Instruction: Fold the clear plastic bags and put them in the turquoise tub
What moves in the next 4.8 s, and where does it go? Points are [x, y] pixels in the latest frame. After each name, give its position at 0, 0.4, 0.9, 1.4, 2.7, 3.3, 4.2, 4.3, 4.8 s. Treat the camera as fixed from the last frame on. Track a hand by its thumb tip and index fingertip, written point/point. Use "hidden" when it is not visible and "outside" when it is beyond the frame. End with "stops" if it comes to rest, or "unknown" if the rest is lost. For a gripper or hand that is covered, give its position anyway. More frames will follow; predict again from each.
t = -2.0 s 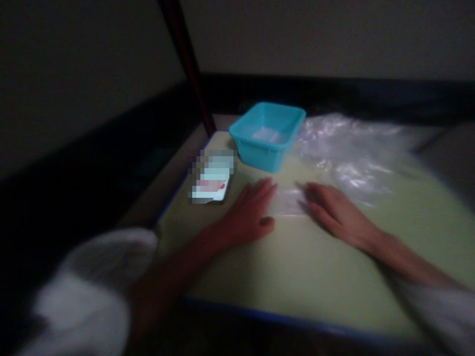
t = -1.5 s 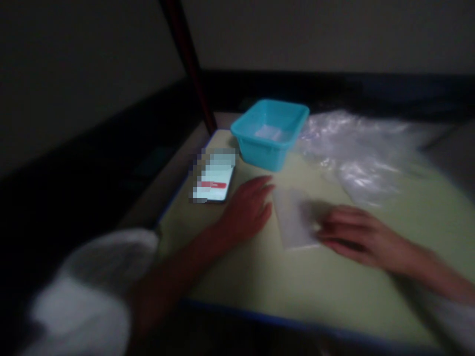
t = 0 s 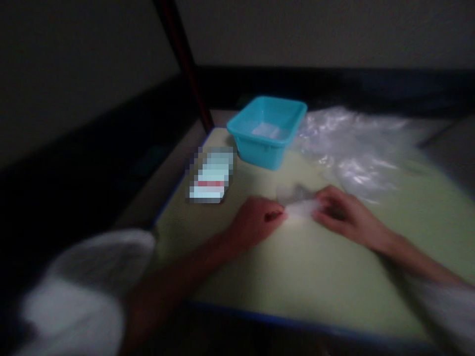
small folded clear plastic bag: [298, 204] [297, 202] [292, 198] [290, 199] [295, 200] [305, 196] [336, 114] [343, 110] [307, 142]
turquoise plastic tub: [267, 131] [267, 131] [267, 131] [267, 131] [267, 131] [267, 131] [265, 133] [270, 128] [319, 151]
left hand: [283, 215]/[278, 225] [279, 209]/[276, 179] [277, 206]/[271, 176] [278, 201]/[276, 180] [293, 229]/[292, 193] [288, 201]/[280, 217] [245, 148]/[245, 151] [244, 147]/[245, 149] [266, 162]/[269, 161]
right hand: [314, 215]/[315, 208] [321, 198]/[320, 190] [301, 227]/[290, 198] [296, 233]/[287, 195] [310, 215]/[299, 208] [311, 198]/[319, 185] [339, 114]/[355, 96] [348, 107]/[371, 90] [337, 122]/[338, 127]

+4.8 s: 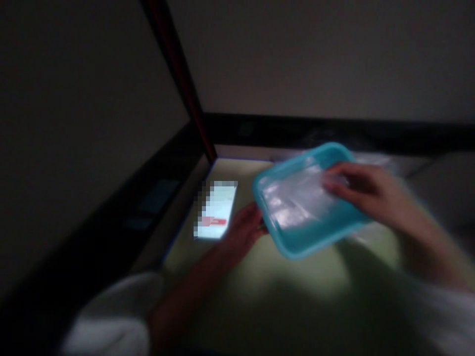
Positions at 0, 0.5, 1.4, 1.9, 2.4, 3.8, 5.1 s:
small folded clear plastic bag: [301, 196] [299, 204] [301, 206] [301, 205] [298, 205] [266, 177] [265, 173]
turquoise plastic tub: [312, 200] [316, 210] [321, 212] [322, 212] [319, 211] [266, 173] [265, 175]
left hand: [266, 210]/[268, 204] [271, 215]/[274, 210] [273, 215]/[276, 209] [273, 216]/[276, 210] [270, 214]/[273, 207] [248, 188]/[247, 189] [277, 215]/[277, 217]
right hand: [324, 184]/[326, 186] [307, 201]/[300, 194] [310, 217]/[286, 202] [292, 213]/[285, 216] [302, 211]/[284, 212] [340, 190]/[340, 180] [412, 172]/[405, 175]

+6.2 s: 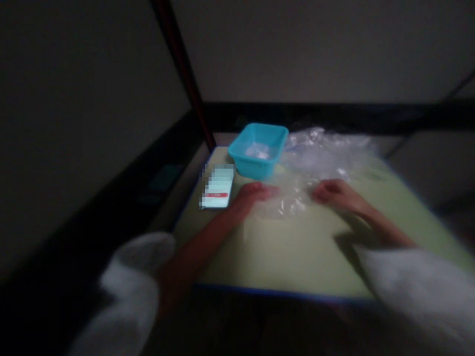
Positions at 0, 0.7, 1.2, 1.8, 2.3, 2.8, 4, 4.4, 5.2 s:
clear plastic bag: [289, 198] [291, 204] [289, 202] [286, 211] [281, 201] [284, 205] [293, 222] [290, 224] [288, 236]
left hand: [272, 194]/[271, 194] [273, 198]/[263, 197] [270, 191]/[260, 194] [273, 193]/[264, 197] [264, 186]/[258, 189] [271, 189]/[266, 195] [294, 246]/[292, 247] [313, 279]/[310, 252] [276, 216]/[287, 192]
right hand: [314, 192]/[318, 195] [316, 209]/[308, 193] [332, 217]/[320, 207] [310, 231]/[287, 208] [316, 194]/[311, 194] [298, 215]/[293, 205] [321, 174]/[296, 191] [311, 205]/[306, 186] [319, 208]/[308, 211]

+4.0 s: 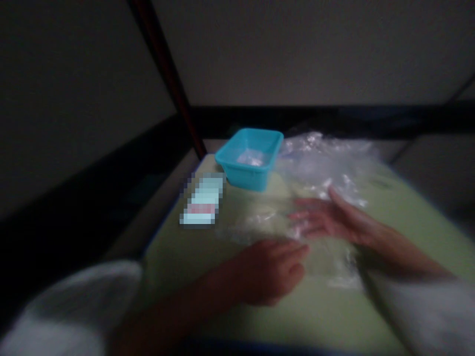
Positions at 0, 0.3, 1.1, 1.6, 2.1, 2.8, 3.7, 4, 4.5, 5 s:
clear plastic bag: [293, 242] [289, 244] [288, 259] [288, 257] [285, 254] [282, 245] [269, 245] [269, 247] [270, 246] [274, 244]
left hand: [295, 275]/[293, 275] [323, 329]/[316, 284] [273, 233]/[285, 204] [266, 230]/[274, 207] [278, 262]/[288, 218] [272, 257]/[278, 214] [270, 219]/[275, 219] [273, 262]/[279, 228] [250, 252]/[270, 230] [274, 285]/[277, 290]
right hand: [325, 183]/[296, 204] [314, 220]/[306, 197] [323, 223]/[310, 226] [342, 221]/[338, 227] [330, 222]/[326, 228] [315, 232]/[314, 241] [272, 252]/[279, 261] [275, 255]/[285, 260] [288, 274]/[298, 276] [304, 273]/[310, 279]

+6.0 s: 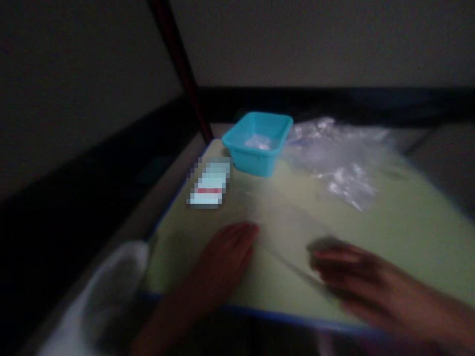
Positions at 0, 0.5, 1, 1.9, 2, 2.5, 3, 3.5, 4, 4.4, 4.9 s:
clear plastic bag: [289, 237] [291, 254] [288, 255] [286, 215] [284, 213] [278, 208] stops
left hand: [249, 248]/[259, 231] [257, 291]/[268, 256] [253, 293]/[264, 257] [256, 235]/[260, 237] [256, 231]/[258, 237] [255, 225]/[249, 202] [247, 213]/[234, 192] [270, 224]/[271, 203] [266, 242]/[264, 208] [253, 250]/[259, 215] [254, 210]/[248, 188]
right hand: [341, 306]/[317, 281] [347, 258]/[317, 249] [331, 258]/[314, 253] [319, 221]/[316, 224] [312, 214]/[313, 219] [304, 211]/[304, 192] [306, 210]/[306, 192] [300, 220]/[285, 202] [301, 243]/[288, 206] [314, 229]/[304, 229] [315, 228]/[302, 227]

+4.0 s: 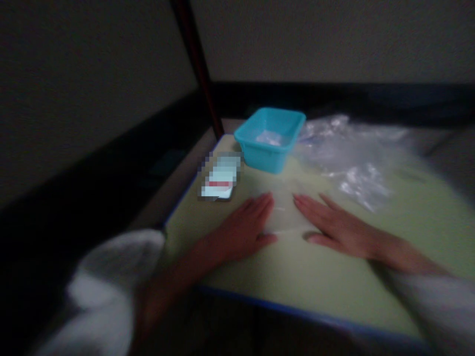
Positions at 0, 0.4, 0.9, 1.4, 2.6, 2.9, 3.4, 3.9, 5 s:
clear plastic bag: [286, 207] [285, 206] [285, 206] [285, 207] [285, 206] [285, 206] [285, 205] [288, 206] [301, 214]
left hand: [273, 238]/[273, 204] [262, 244]/[268, 210] [263, 205]/[257, 183] [264, 209]/[255, 181] [265, 224]/[264, 199] [265, 225]/[265, 199] [271, 237]/[276, 220] [273, 241]/[277, 219] [269, 191]/[265, 202]
right hand: [309, 241]/[298, 202] [324, 227]/[312, 226] [324, 227]/[310, 224] [305, 261]/[292, 243] [304, 259]/[288, 228] [309, 246]/[294, 228] [332, 225]/[316, 226] [330, 225]/[327, 228] [339, 199]/[339, 210]

